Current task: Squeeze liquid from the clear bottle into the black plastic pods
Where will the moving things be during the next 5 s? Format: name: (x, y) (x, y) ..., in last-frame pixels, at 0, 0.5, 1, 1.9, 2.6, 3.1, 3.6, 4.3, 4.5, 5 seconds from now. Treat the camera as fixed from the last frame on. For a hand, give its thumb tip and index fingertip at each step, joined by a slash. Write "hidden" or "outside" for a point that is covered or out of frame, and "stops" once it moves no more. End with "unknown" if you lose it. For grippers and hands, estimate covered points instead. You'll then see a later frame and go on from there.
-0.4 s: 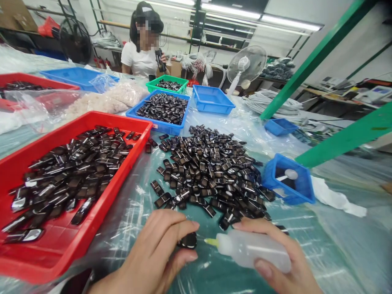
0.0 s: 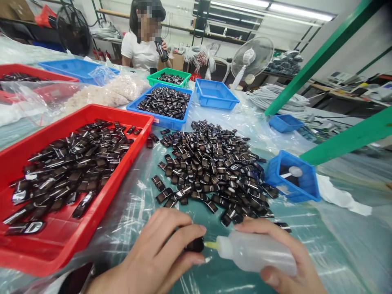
clear squeeze bottle with yellow nozzle: (256, 252) (254, 253) (253, 253) (250, 250) (251, 242) (254, 245) (253, 244) (250, 223) (227, 212) (211, 208)
black plastic pod: (194, 244) (195, 250) (194, 251) (188, 244) (195, 232) (194, 233) (194, 236) (181, 215) stops
left hand: (198, 253)/(203, 230) (202, 260)/(204, 235) (201, 261)/(205, 236) (199, 255)/(197, 232) (185, 238)/(202, 223) (185, 238)/(199, 217) (186, 242)/(199, 221) (175, 221)/(187, 205) (176, 224)/(189, 209) (175, 226)/(187, 207)
right hand: (265, 270)/(238, 232) (257, 264)/(238, 235) (254, 258)/(237, 233) (252, 264)/(234, 232) (253, 248)/(236, 225) (257, 257)/(237, 227) (253, 251)/(238, 226) (252, 222)/(237, 205) (220, 218)/(217, 199) (206, 235)/(196, 234)

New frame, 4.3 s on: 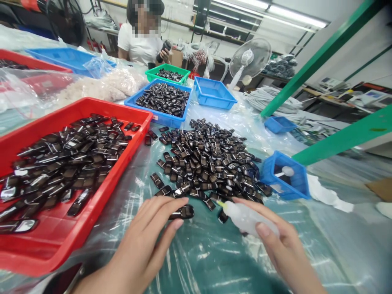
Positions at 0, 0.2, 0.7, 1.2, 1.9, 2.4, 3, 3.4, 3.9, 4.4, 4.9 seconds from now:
clear squeeze bottle with yellow nozzle: (248, 220) (226, 209) (210, 205) (210, 205) (210, 205) (210, 205) (210, 205) (220, 202) (231, 221) (241, 235) (249, 250)
black plastic pod: (182, 212) (184, 216) (181, 215) (187, 222) (197, 243) (201, 270) (19, 154) hidden hidden hidden hidden
black plastic pod: hidden hidden hidden hidden hidden hidden hidden hidden (168, 196) (170, 226) (181, 226)
left hand: (175, 218)/(188, 202) (177, 222)/(190, 206) (175, 223)/(188, 204) (179, 229)/(193, 212) (186, 247)/(205, 234) (190, 271)/(211, 251) (93, 178)/(64, 133) (165, 191)/(174, 180) (169, 198)/(170, 196) (184, 221)/(175, 230) (181, 231)/(195, 217)
right hand: (250, 219)/(235, 203) (219, 215)/(217, 197) (205, 231)/(195, 231) (200, 225)/(190, 227) (210, 244)/(210, 241) (207, 272)/(214, 258) (236, 208)/(239, 190) (214, 208)/(217, 194) (227, 224)/(222, 206) (244, 235)/(225, 213) (249, 254)/(230, 232)

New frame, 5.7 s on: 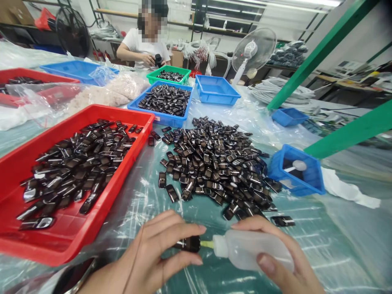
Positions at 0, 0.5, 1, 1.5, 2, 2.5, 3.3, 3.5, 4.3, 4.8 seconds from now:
clear squeeze bottle with yellow nozzle: (252, 250) (248, 248) (247, 249) (249, 240) (249, 239) (248, 239) (214, 208) (213, 210) stops
black plastic pod: (188, 243) (187, 243) (190, 248) (193, 233) (192, 235) (194, 239) (160, 195) (158, 196) (180, 230) (184, 238)
left hand: (202, 259)/(206, 230) (200, 256)/(205, 230) (202, 259)/(207, 237) (188, 240)/(203, 218) (188, 240)/(201, 221) (187, 244)/(201, 224) (157, 200)/(169, 187) (156, 203)/(166, 188) (170, 233)/(188, 213) (174, 242)/(193, 225)
right hand: (257, 250)/(236, 232) (253, 247)/(235, 233) (253, 247)/(236, 235) (252, 244)/(238, 227) (255, 246)/(240, 229) (258, 245)/(240, 231) (215, 211)/(228, 193) (211, 227)/(206, 224) (194, 232)/(193, 233) (190, 239)/(194, 231)

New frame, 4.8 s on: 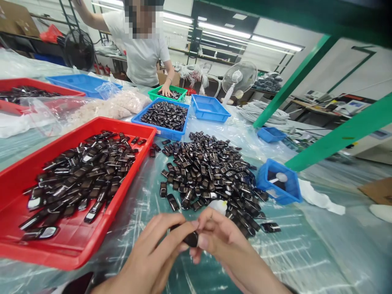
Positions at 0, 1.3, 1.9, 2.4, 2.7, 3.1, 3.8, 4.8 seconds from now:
clear squeeze bottle with yellow nozzle: (218, 207) (221, 211) (234, 219) (244, 231) (248, 232) (249, 233) (248, 239) (246, 241)
black plastic pod: (173, 203) (189, 205) (189, 211) (182, 215) (185, 217) (191, 225) (198, 246) (199, 249)
left hand: (182, 242)/(197, 227) (185, 208)/(189, 211) (189, 215)/(194, 218) (187, 213)/(193, 213) (187, 219)/(197, 214) (192, 230)/(203, 219) (200, 260)/(206, 232) (205, 259)/(209, 236)
right hand: (196, 237)/(198, 232) (220, 215)/(220, 201) (232, 219)/(222, 201) (244, 228)/(233, 219) (246, 226)/(236, 221) (248, 227)/(238, 223) (252, 240)/(238, 233) (252, 246)/(240, 237)

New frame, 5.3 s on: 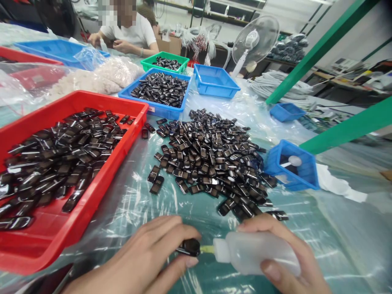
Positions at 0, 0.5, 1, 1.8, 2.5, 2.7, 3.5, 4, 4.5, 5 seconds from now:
clear squeeze bottle with yellow nozzle: (257, 253) (255, 250) (251, 248) (206, 202) (211, 201) (211, 201) (211, 201) (211, 201) (216, 202) (219, 210)
black plastic pod: (189, 247) (189, 246) (188, 243) (156, 197) (158, 207) (160, 208) (181, 246) (112, 168) hidden hidden
black plastic pod: (157, 185) (157, 185) (157, 185) (157, 185) (157, 185) (157, 185) (157, 185) (157, 185) (159, 192) (163, 201)
black plastic pod: (154, 174) (154, 174) (154, 174) (154, 174) (154, 174) (154, 174) (154, 174) (154, 174) (133, 188) (132, 189)
left hand: (188, 257)/(199, 240) (193, 258)/(202, 234) (191, 256)/(199, 232) (154, 199)/(168, 193) (157, 210)/(173, 199) (158, 213)/(174, 200) (181, 257)/(193, 229) (123, 190)/(134, 154) (162, 193)/(167, 198) (165, 196)/(180, 190)
right hand: (262, 256)/(243, 233) (261, 257)/(242, 232) (259, 251)/(240, 231) (206, 207)/(205, 190) (191, 208)/(178, 205) (193, 216)/(179, 214) (189, 243)/(194, 234) (248, 201)/(254, 193) (212, 207)/(214, 192) (215, 216)/(217, 197)

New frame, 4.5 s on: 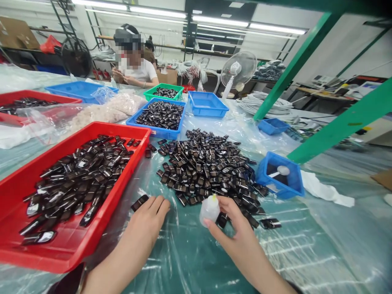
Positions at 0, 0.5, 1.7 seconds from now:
clear squeeze bottle with yellow nozzle: (209, 211) (212, 217) (223, 237)
black plastic pod: (162, 205) (165, 213) (170, 212)
left hand: (164, 206)/(168, 211) (167, 208)/(179, 202) (167, 216)/(180, 206)
right hand: (208, 216)/(209, 202) (211, 224)/(211, 206) (218, 240)/(216, 219)

